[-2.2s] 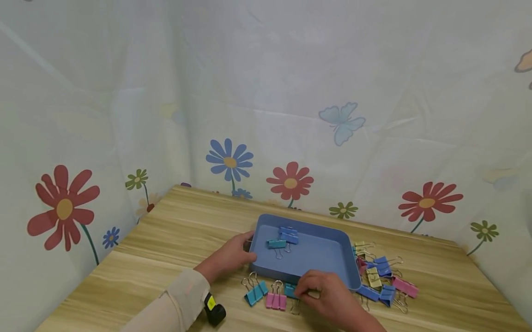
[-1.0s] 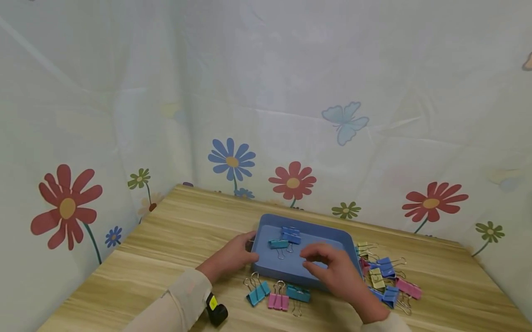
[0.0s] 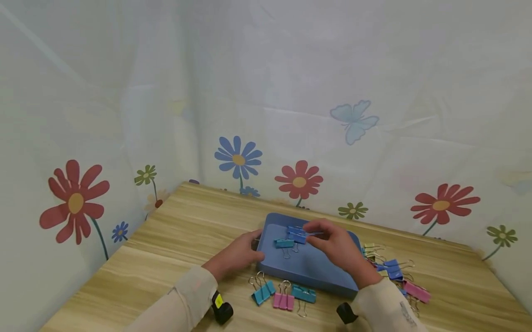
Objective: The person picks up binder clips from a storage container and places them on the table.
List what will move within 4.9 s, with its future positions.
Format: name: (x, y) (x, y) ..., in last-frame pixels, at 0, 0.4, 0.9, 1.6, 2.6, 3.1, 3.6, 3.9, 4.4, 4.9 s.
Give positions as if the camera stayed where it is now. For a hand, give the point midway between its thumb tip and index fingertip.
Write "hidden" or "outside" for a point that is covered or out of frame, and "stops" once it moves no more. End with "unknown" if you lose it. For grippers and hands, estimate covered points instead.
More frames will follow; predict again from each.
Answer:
blue binder clip: (297, 237) (297, 237) (297, 237) (294, 237) (305, 242) (312, 244) (319, 253) (322, 263) (330, 289) (327, 299)
right hand: (308, 233) (307, 226) (306, 222) (299, 232) (311, 232) (319, 234) (324, 241) (327, 250) (331, 276) (328, 292)

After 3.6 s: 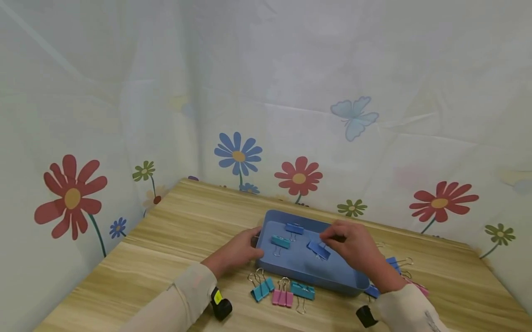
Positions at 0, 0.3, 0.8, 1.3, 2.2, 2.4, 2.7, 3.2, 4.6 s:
blue binder clip: (318, 250) (322, 260) (330, 286) (327, 296) (321, 295) (320, 295) (320, 295) (322, 299) (322, 299)
right hand: (324, 239) (327, 247) (331, 274) (327, 289) (324, 298) (323, 298) (323, 299) (322, 291) (307, 247)

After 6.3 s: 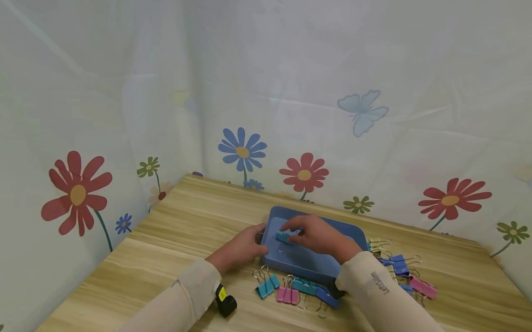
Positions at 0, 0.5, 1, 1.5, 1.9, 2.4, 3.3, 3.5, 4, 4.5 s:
teal binder clip: (283, 238) (283, 241) (285, 245) (294, 246) (306, 244) (323, 261) (351, 293) (353, 301) (347, 297) (347, 297)
right hand: (288, 233) (289, 239) (294, 240) (300, 237) (313, 236) (332, 249) (359, 283) (360, 291) (354, 301) (354, 300)

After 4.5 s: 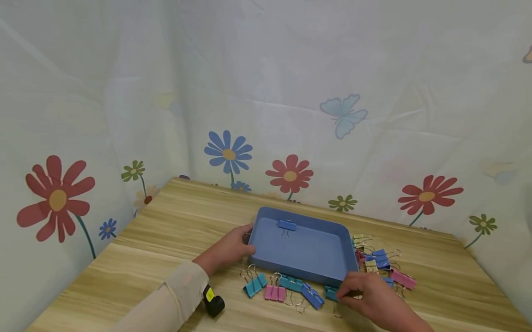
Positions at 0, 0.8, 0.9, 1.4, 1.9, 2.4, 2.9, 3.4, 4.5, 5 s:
right hand: (339, 295) (335, 287) (334, 282) (327, 253) (314, 227) (302, 213) (291, 211) (288, 216) (291, 225) (295, 216)

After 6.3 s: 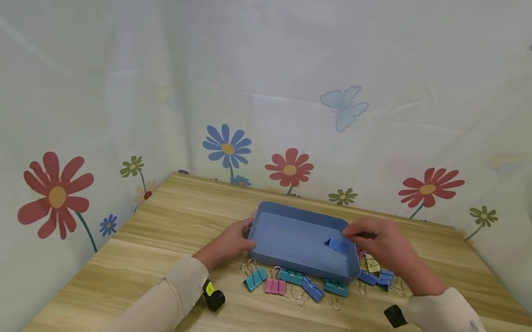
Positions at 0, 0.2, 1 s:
blue binder clip: (337, 245) (348, 261) (370, 299)
right hand: (348, 235) (357, 248) (377, 291)

